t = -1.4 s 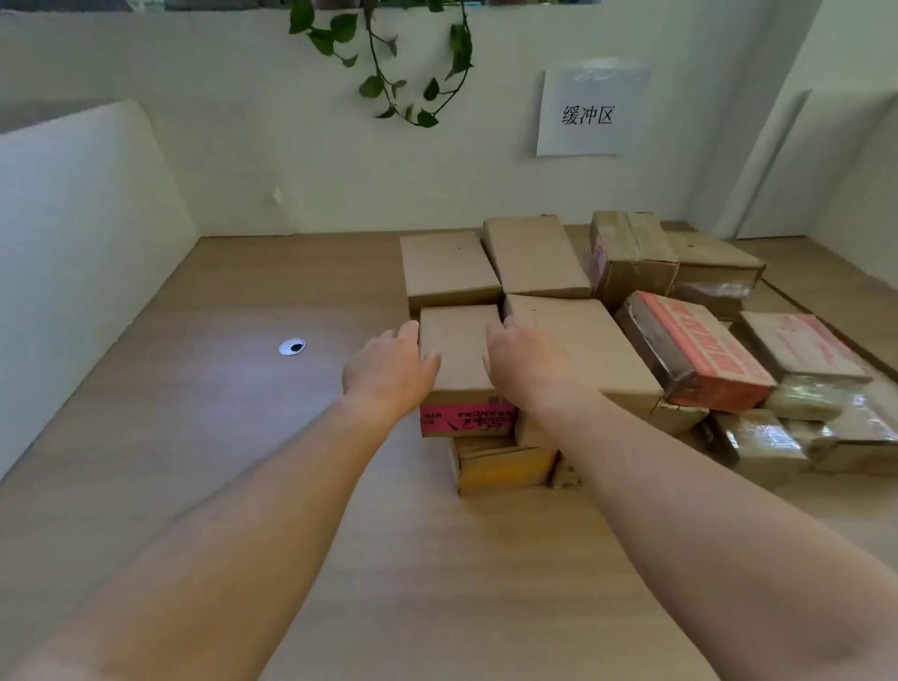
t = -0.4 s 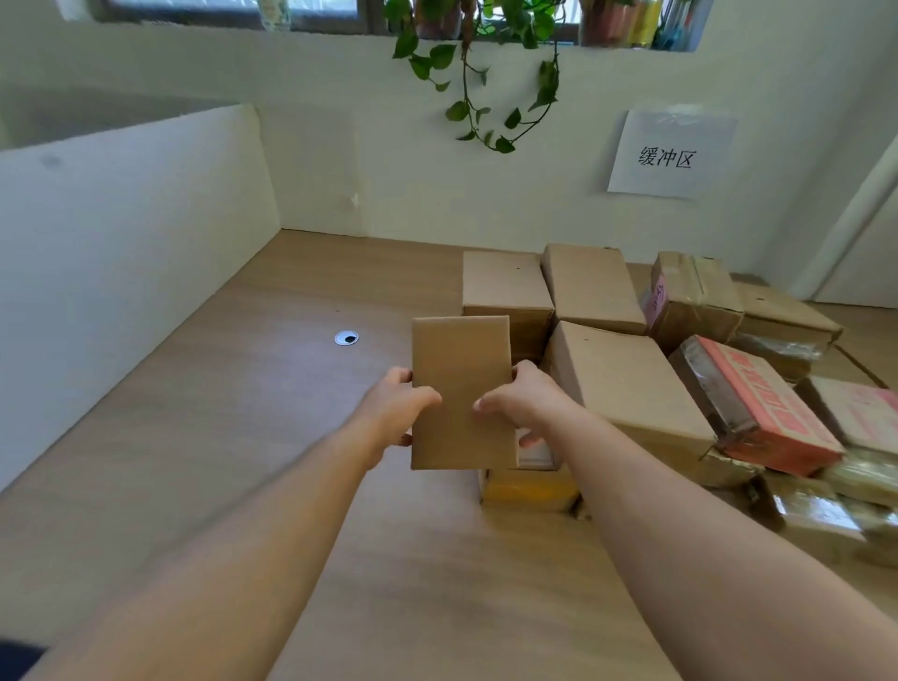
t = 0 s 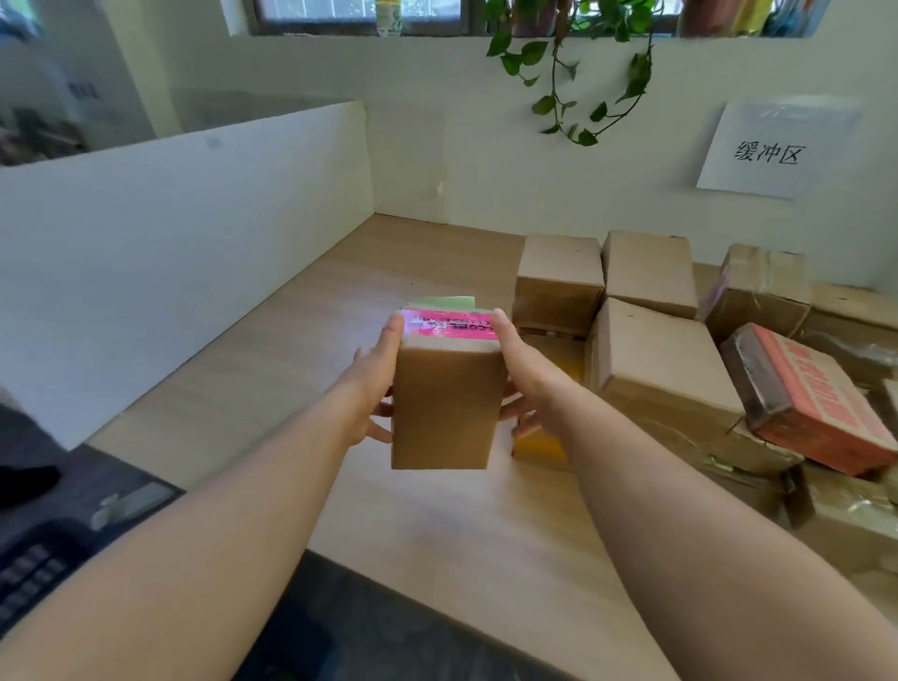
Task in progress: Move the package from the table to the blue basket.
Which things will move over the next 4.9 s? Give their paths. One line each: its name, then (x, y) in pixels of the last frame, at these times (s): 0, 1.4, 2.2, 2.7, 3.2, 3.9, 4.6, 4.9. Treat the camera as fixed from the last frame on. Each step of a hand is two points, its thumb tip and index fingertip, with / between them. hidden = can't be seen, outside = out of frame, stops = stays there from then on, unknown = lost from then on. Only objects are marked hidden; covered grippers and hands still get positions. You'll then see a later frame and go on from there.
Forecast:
small cardboard box with pink tape: (446, 390) outside outside outside outside outside stops
left hand: (400, 312)/(398, 355) outside outside outside outside outside outside (118, 576)/(49, 513)
right hand: (491, 309)/(494, 360) outside outside outside outside outside outside (172, 559)/(150, 462)

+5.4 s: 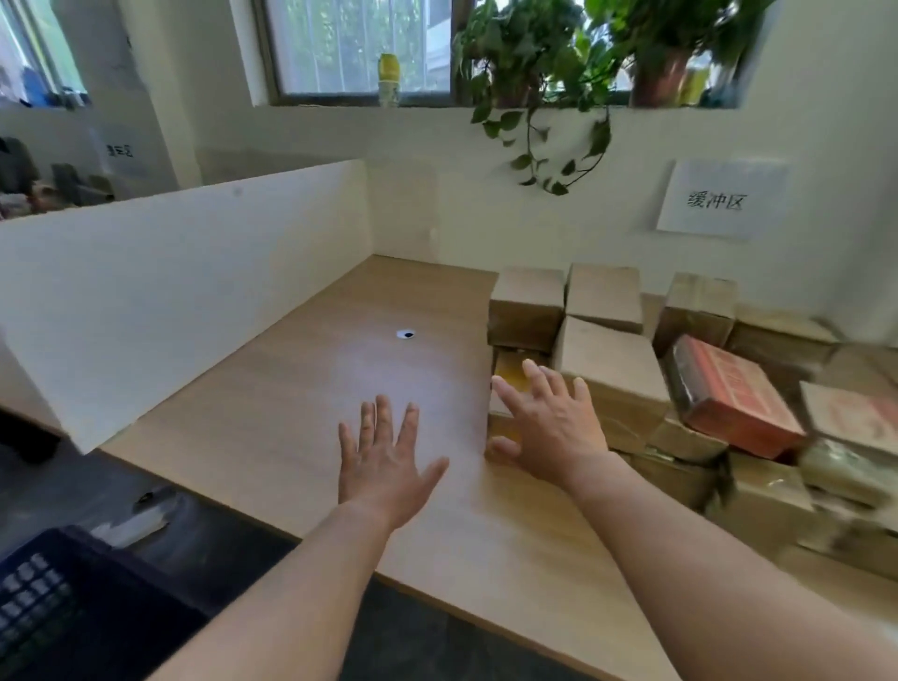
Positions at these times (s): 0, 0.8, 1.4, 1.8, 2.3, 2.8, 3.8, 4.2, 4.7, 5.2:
larger plain cardboard box: (613, 375) (613, 375) (600, 381) (583, 392) (503, 388) (433, 414) outside outside (20, 614) (46, 622)
left hand: (444, 449)/(409, 393) (592, 348)/(570, 311) (584, 372)/(554, 336) (569, 343)/(547, 347) (479, 359)/(467, 360) (387, 397)/(372, 395) outside outside outside (34, 680)/outside
right hand: (487, 435)/(494, 367) (642, 371)/(665, 358) (628, 373)/(653, 362) (636, 352)/(657, 357) (576, 361)/(574, 352) (478, 391)/(486, 387) (29, 610)/(15, 582) (27, 588)/(2, 573) (79, 600)/(58, 589) (109, 600)/(81, 600)

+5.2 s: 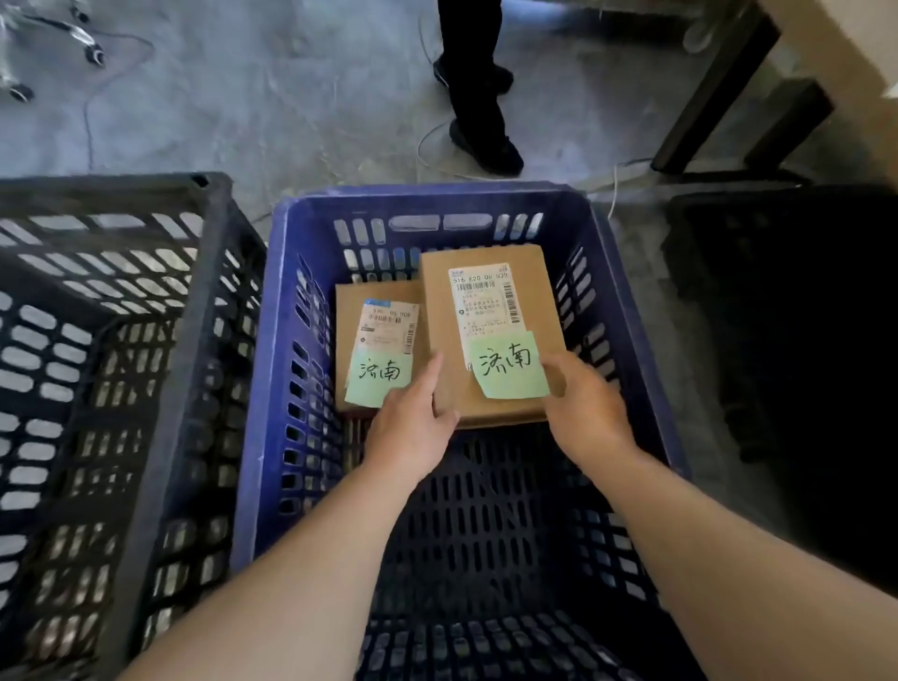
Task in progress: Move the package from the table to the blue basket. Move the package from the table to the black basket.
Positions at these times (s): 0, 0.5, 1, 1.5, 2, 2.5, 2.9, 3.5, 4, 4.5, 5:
larger plain cardboard box: (492, 334) (486, 348) (480, 369) stops
left hand: (453, 405)/(436, 340) (430, 414)/(441, 371) (448, 438)/(421, 352) (524, 543)/(459, 261) unknown
right hand: (562, 389)/(536, 349) (537, 404)/(529, 383) (527, 423)/(522, 377) (726, 572)/(887, 359) unknown

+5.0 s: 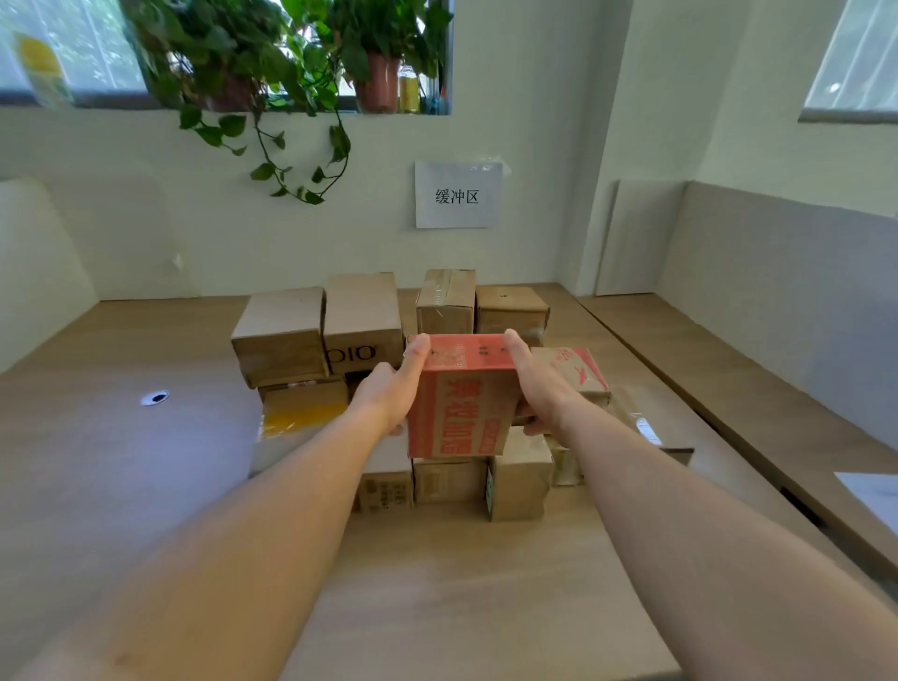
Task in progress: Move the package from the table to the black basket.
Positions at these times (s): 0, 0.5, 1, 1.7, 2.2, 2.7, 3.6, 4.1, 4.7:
cardboard box with red-orange print: (464, 395) (300, 479) outside hidden hidden hidden hidden hidden hidden
left hand: (424, 329)/(412, 375) (232, 442)/(237, 450) outside unknown
right hand: (508, 328)/(502, 366) (336, 417)/(342, 413) outside unknown

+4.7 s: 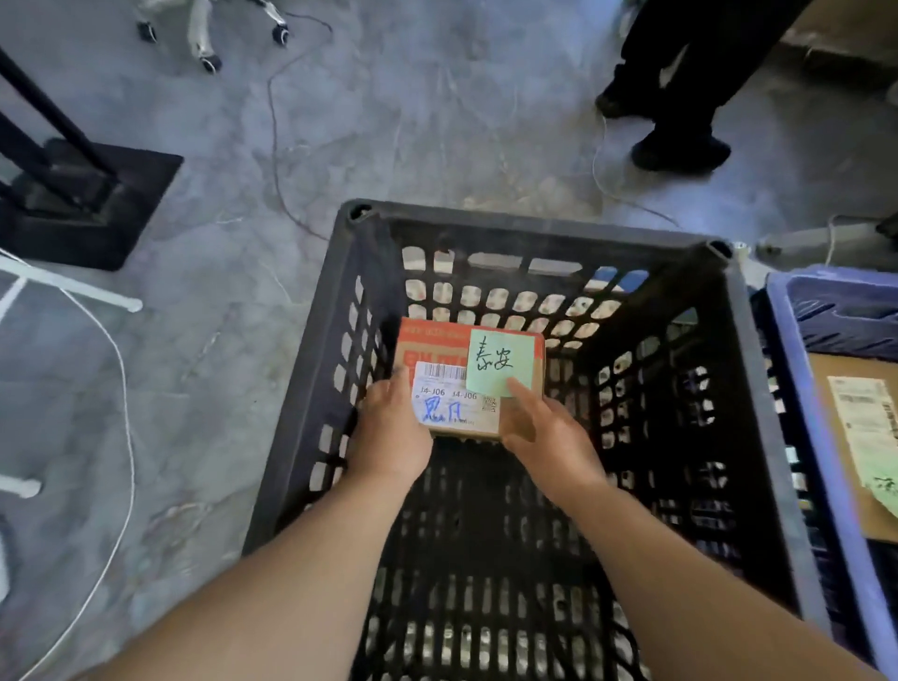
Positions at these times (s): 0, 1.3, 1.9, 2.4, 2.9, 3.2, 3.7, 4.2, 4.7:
cardboard box with red-orange print: (467, 379) (456, 396) stops
left hand: (409, 419)/(413, 365) outside unknown
right hand: (509, 427)/(512, 371) outside unknown

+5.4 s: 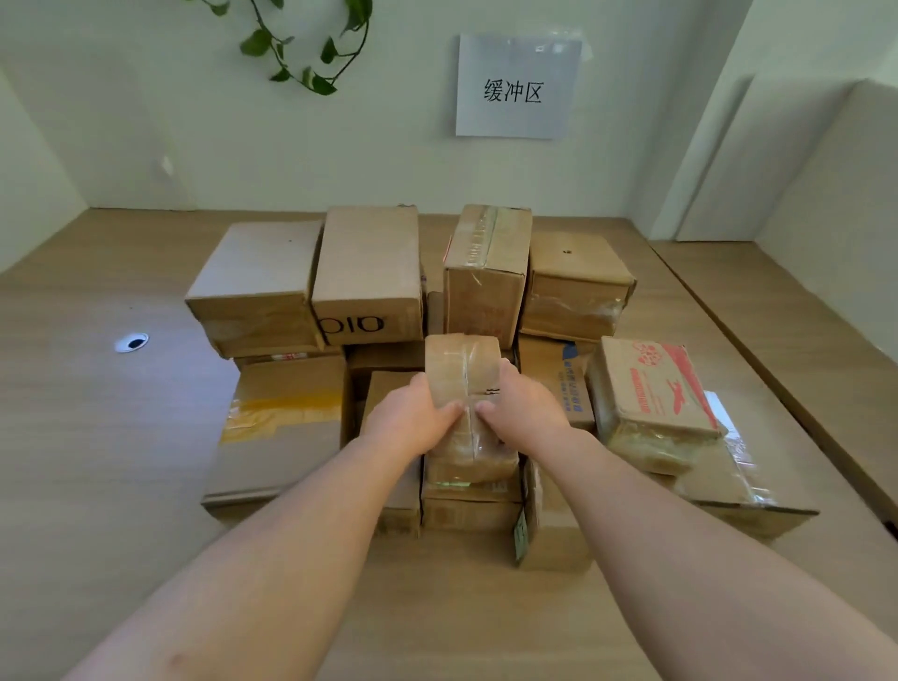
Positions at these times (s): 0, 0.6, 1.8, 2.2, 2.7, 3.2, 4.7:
narrow cardboard box with clear tape: (467, 407) (394, 494) hidden hidden hidden hidden hidden
left hand: (460, 401)/(432, 380) (378, 513)/(344, 463) unknown
right hand: (480, 402)/(492, 376) (419, 482)/(434, 425) unknown

